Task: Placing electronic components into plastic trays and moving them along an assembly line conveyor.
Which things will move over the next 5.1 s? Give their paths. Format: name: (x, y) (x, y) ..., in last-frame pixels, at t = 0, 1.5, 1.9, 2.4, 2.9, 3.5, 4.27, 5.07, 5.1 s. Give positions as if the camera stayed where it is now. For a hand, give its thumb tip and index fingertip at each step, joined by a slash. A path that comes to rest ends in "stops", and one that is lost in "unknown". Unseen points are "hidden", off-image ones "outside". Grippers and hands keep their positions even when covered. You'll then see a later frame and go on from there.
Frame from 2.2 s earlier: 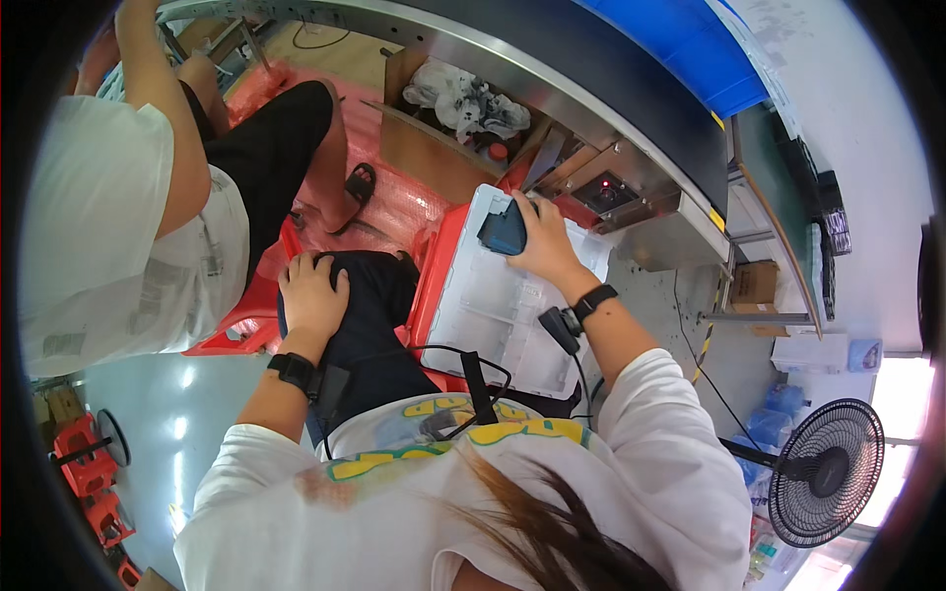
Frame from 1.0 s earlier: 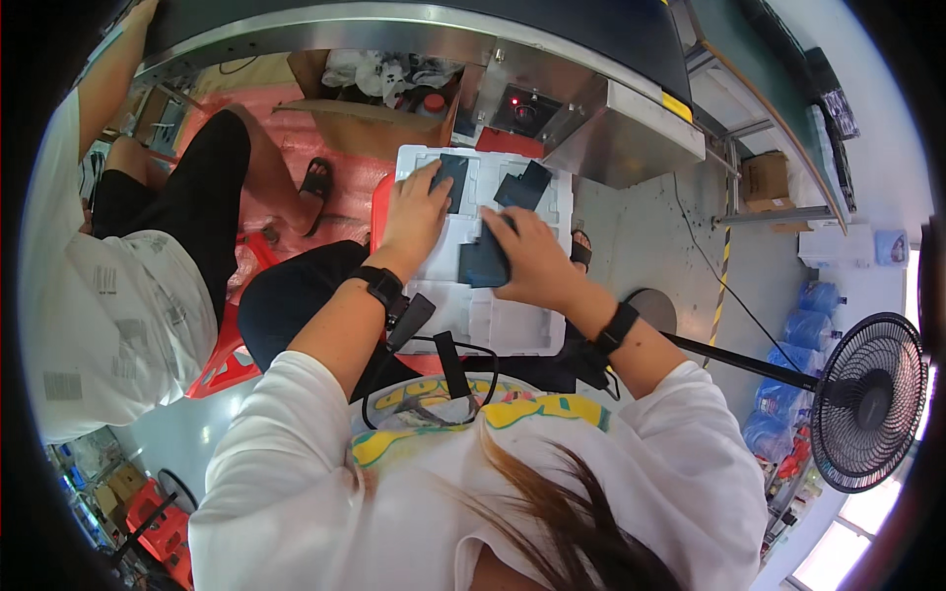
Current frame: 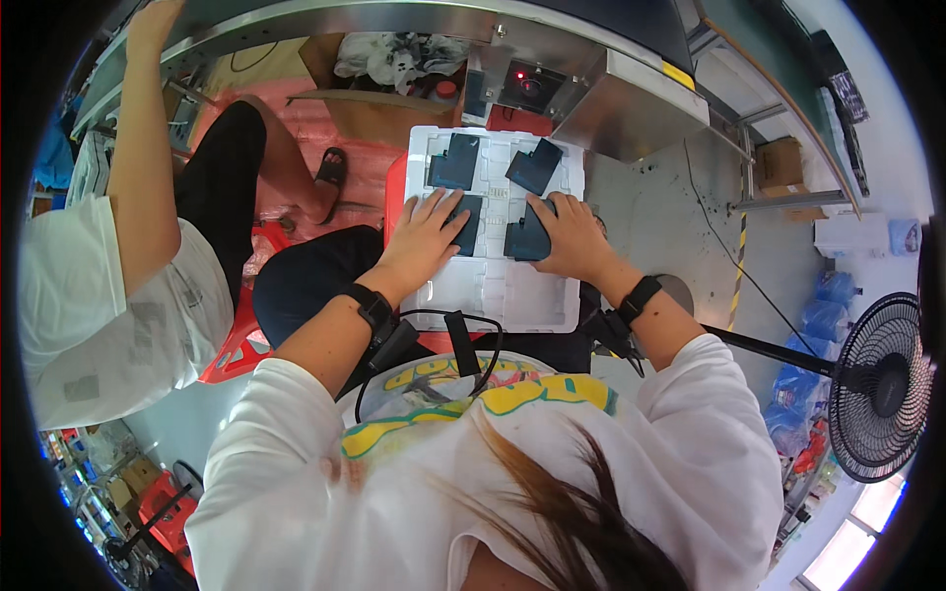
stack of dark flat batteries: (531, 235) (500, 282) (528, 291) (536, 297) (555, 296) (545, 300) (560, 282) (399, 276) (393, 275)
left hand: (455, 249)/(464, 217) (414, 329)/(419, 308) (449, 314)/(460, 286) (452, 312)/(474, 260) (455, 304)/(468, 260) (452, 294)/(453, 268) (458, 280)/(453, 267) (389, 247)/(409, 249) (381, 247)/(401, 248)
right hand: (539, 259)/(535, 196) (507, 305)/(506, 245) (532, 321)/(535, 256) (542, 325)/(545, 264) (554, 319)/(575, 261) (541, 319)/(563, 260) (553, 307)/(583, 241) (537, 335)/(527, 287) (544, 334)/(531, 294)

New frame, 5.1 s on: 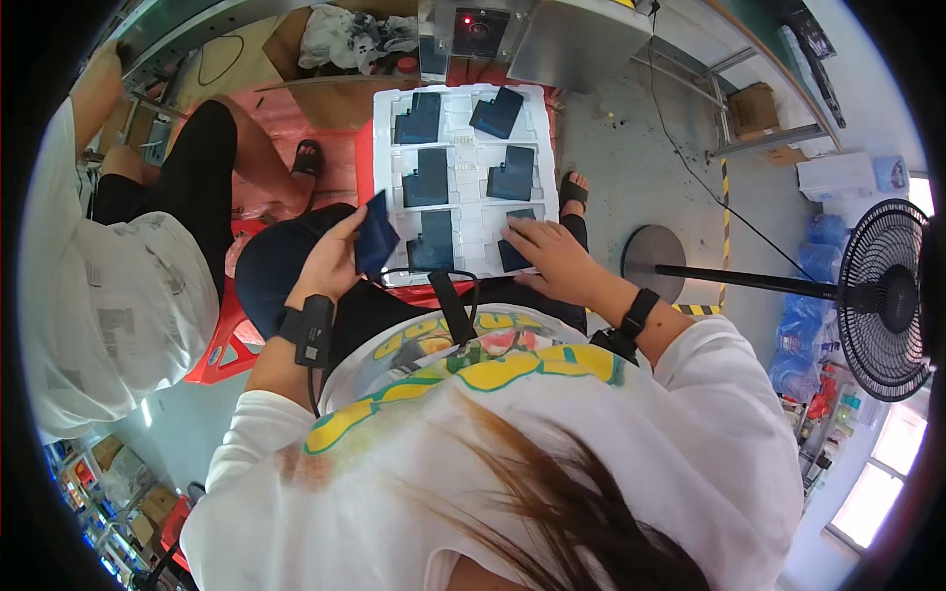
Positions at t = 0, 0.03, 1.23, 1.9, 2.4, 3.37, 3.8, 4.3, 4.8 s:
stack of dark flat batteries: (375, 236) (370, 236) (288, 246) (293, 243) stops
left hand: (363, 208)/(382, 209) (355, 210)/(375, 209) (265, 227)/(282, 215) (271, 221)/(289, 213) stops
right hand: (523, 280)/(505, 231) (531, 280)/(510, 238) (529, 255)/(504, 235) (476, 170)/(461, 146) (514, 141)/(501, 119) (507, 155)/(498, 131) (420, 137)/(416, 107) (448, 142)/(417, 121) (483, 139)/(473, 123)

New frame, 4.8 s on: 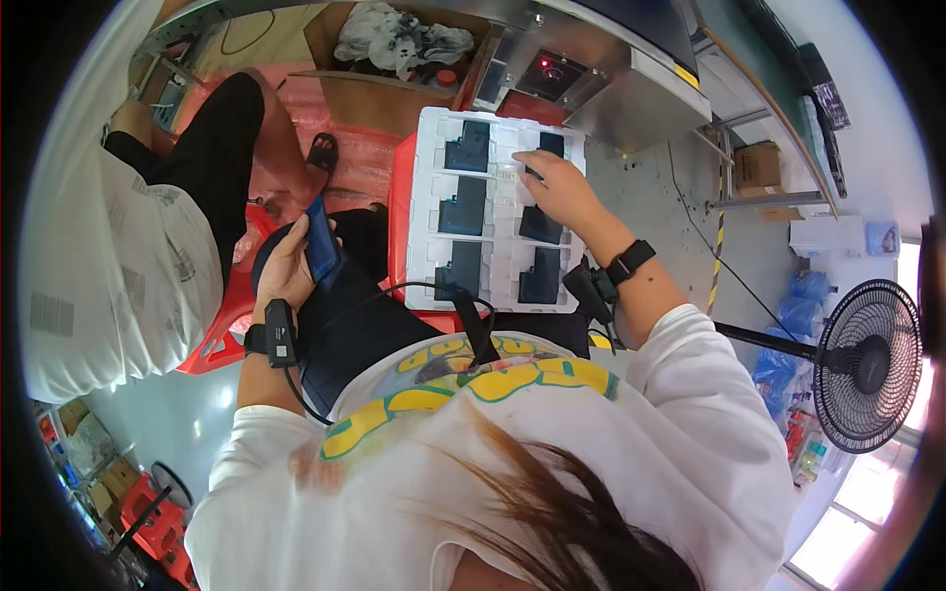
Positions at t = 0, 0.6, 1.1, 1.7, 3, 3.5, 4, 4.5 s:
white plastic tray with paper label and batteries: hidden hidden hidden hidden outside outside (682, 180) (578, 267)
left hand: (300, 217)/(320, 214) (301, 217)/(320, 211) (303, 219)/(321, 214) (302, 217)/(320, 212) (301, 222)/(315, 218) (302, 219)/(315, 212) (309, 211)/(322, 189) (325, 214)/(339, 195)
right hand: (526, 175)/(517, 157) (544, 246)/(541, 217) (536, 218)/(557, 215) (545, 221)/(569, 223) outside (776, 67)/(774, 51) (769, 335)/(773, 287) (666, 362)/(668, 321)

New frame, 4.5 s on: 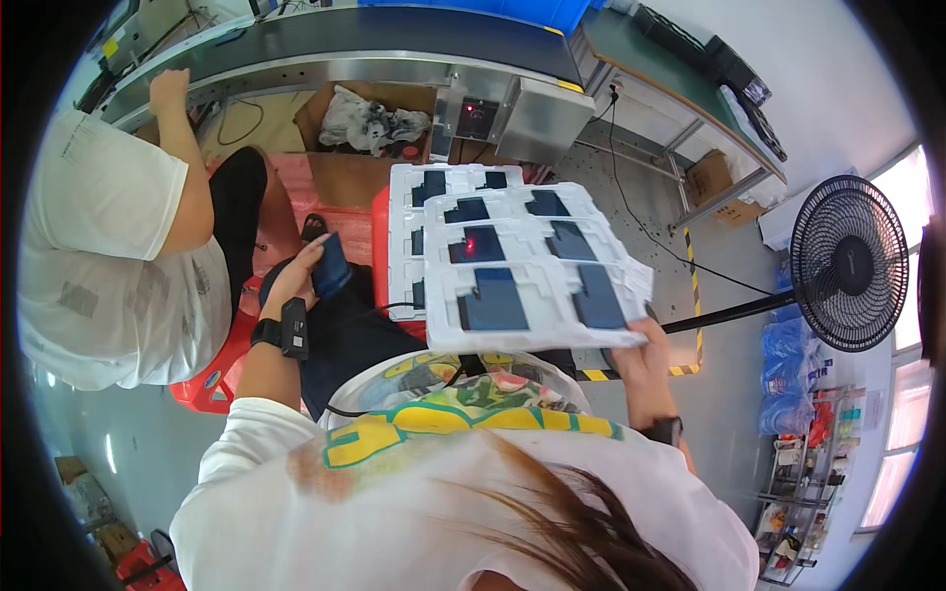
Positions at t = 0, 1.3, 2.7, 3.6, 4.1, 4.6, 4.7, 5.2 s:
white plastic tray with paper label and batteries: (529, 263) (460, 245) (457, 251) (457, 254) (465, 250) (477, 254) stops
stack of dark flat batteries: (331, 266) (378, 247) (441, 174) (451, 173) stops
left hand: (322, 249)/(332, 238) (371, 231)/(381, 230) (422, 181)/(420, 183) (388, 233)/(377, 247) (401, 237)/(384, 250) (419, 239)/(403, 250) (420, 245)/(404, 253) (421, 262)/(407, 268)
right hand: (631, 325)/(624, 293) (533, 288)/(547, 309) (493, 201)/(507, 207) (518, 222)/(530, 243) (525, 236)/(540, 267) (539, 237)/(558, 250) (539, 235)/(555, 248) (543, 240)/(550, 238)

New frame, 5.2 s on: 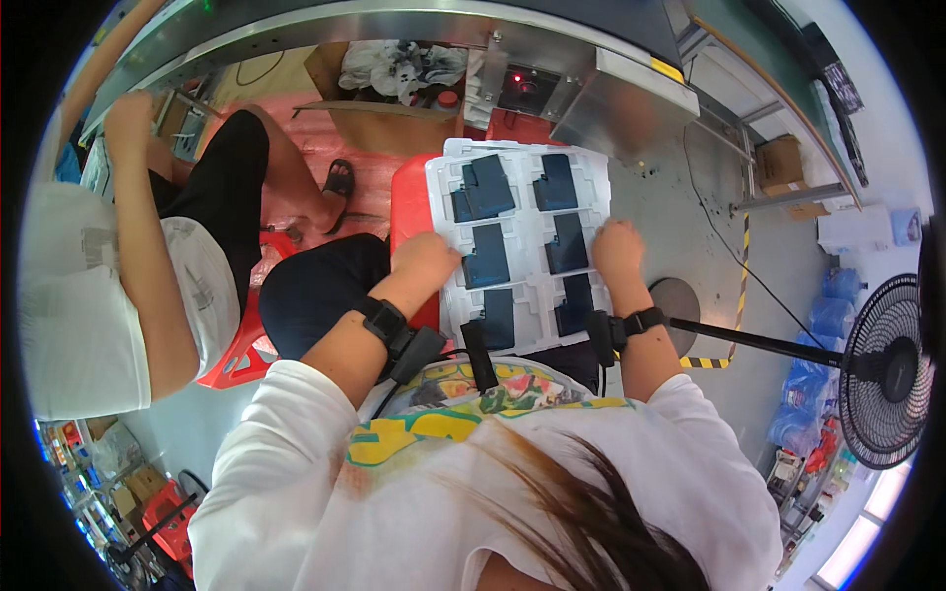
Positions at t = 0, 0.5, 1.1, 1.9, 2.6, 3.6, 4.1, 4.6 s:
stack of dark flat batteries: (486, 186) (486, 185) (453, 225) (452, 268) (613, 314) stops
left hand: (454, 255)/(438, 257) (467, 175)/(448, 146) (423, 205)/(396, 195) (433, 247)/(398, 257) (474, 277)/(449, 295) (442, 261)/(420, 276) (465, 319)/(444, 328) (460, 278)/(448, 291)
right hand: (600, 232)/(609, 227) (614, 315)/(630, 313) (561, 321)/(556, 328) (594, 312)/(605, 305) (620, 217)/(622, 202) (604, 263)/(618, 263) (605, 234)/(617, 230) (603, 233)/(608, 241)

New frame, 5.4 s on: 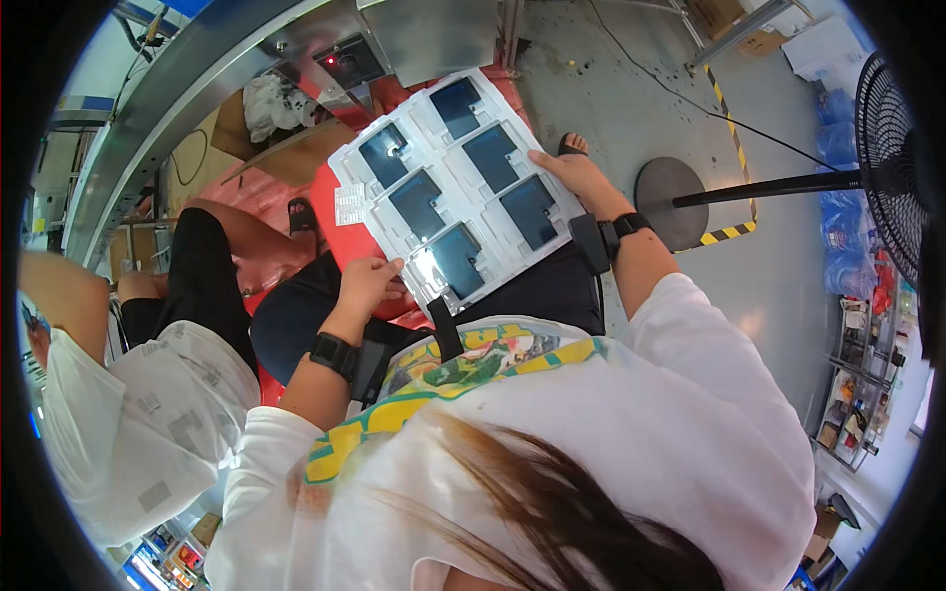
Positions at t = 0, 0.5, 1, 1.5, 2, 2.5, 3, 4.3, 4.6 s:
white plastic tray with paper label and batteries: (455, 186) (455, 189) (455, 191) (479, 187) (478, 191) (563, 198) (678, 169) outside outside
left hand: (401, 259)/(399, 274) (399, 260)/(399, 275) (409, 262)/(406, 277) (409, 233)/(411, 235) (400, 240)/(412, 239) (462, 223)/(475, 223) (563, 130)/(575, 140) (425, 210)/(422, 170) (323, 46)/(318, 30)
right hand: (535, 154)/(546, 176) (531, 159)/(552, 180) (527, 149)/(539, 159) (548, 201)/(540, 184) (544, 219)/(533, 200) (636, 249)/(632, 218) (721, 257)/(720, 227) outside outside

